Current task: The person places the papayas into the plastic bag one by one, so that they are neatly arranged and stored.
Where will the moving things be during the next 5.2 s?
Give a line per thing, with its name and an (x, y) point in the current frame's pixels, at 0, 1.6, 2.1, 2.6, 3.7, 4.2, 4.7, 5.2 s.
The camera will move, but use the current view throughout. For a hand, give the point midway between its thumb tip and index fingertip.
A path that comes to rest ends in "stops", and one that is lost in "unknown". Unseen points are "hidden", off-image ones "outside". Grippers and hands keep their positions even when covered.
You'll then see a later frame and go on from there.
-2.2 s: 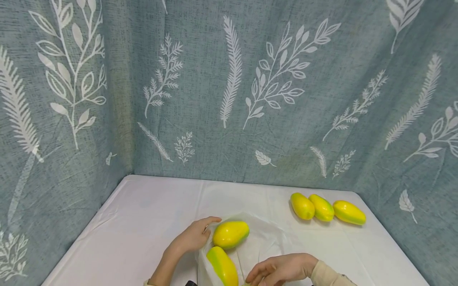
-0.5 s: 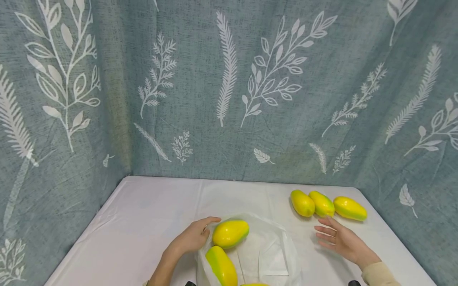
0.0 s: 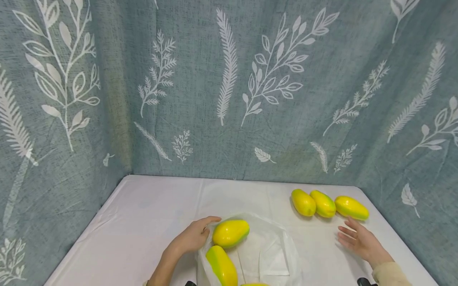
yellow-green papaya: (351, 208) (351, 208) (351, 208) (348, 210) (348, 208) (348, 208) (355, 210) (366, 214)
right hand: (332, 216) (340, 213) (340, 212) (354, 209) (354, 210) (350, 209) (355, 208) (368, 213)

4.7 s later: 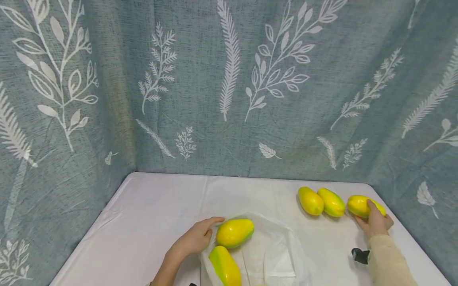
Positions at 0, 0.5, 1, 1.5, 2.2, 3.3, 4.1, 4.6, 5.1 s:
yellow-green papaya: (364, 207) (376, 210) (387, 215) (385, 215) (368, 212) (310, 214) (274, 235) (264, 242) (252, 258)
right hand: (364, 204) (377, 209) (386, 213) (383, 211) (367, 207) (309, 202) (271, 219) (263, 224) (248, 236)

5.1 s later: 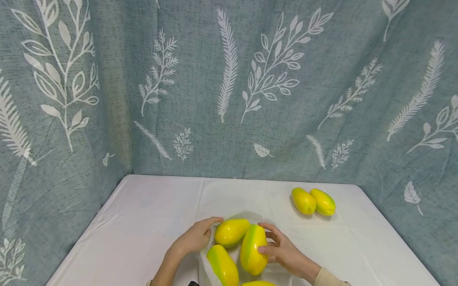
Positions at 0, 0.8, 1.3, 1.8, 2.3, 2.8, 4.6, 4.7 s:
yellow-green papaya: (253, 249) (250, 257) (251, 258) (249, 260) (247, 263) (250, 260) stops
right hand: (249, 230) (243, 238) (243, 239) (240, 241) (239, 242) (251, 233) (328, 198) (330, 198)

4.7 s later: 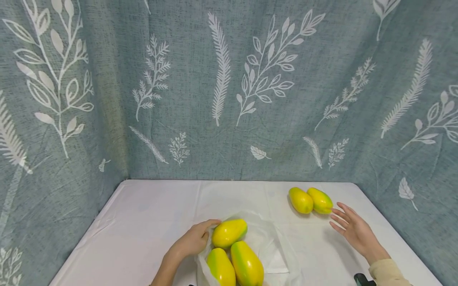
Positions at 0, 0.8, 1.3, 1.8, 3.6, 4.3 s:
right hand: (327, 200) (333, 202) (333, 202) (330, 198) (320, 188) (318, 188)

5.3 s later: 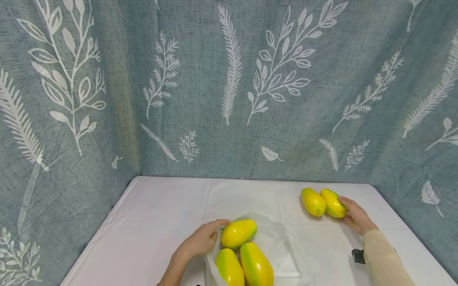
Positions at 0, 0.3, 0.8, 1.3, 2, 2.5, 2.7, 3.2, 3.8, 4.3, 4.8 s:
yellow-green papaya: (333, 203) (334, 203) (337, 203) (339, 200) (326, 196) (311, 202) (304, 206) (291, 215) (285, 216) (274, 230) (275, 232)
right hand: (328, 195) (329, 196) (334, 196) (336, 193) (324, 189) (308, 193) (302, 197) (290, 207) (283, 207) (272, 218) (271, 220)

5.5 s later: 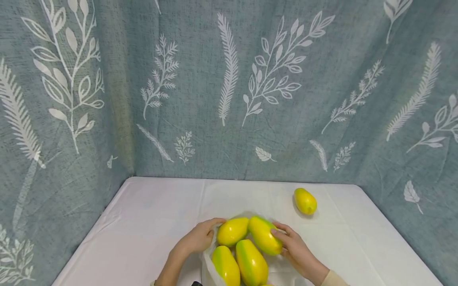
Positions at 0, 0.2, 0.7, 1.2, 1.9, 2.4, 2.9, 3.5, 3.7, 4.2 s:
right hand: (262, 222) (264, 221) (262, 222) (259, 224) (259, 224) (258, 223) (258, 223) (266, 219) (270, 217) (284, 206)

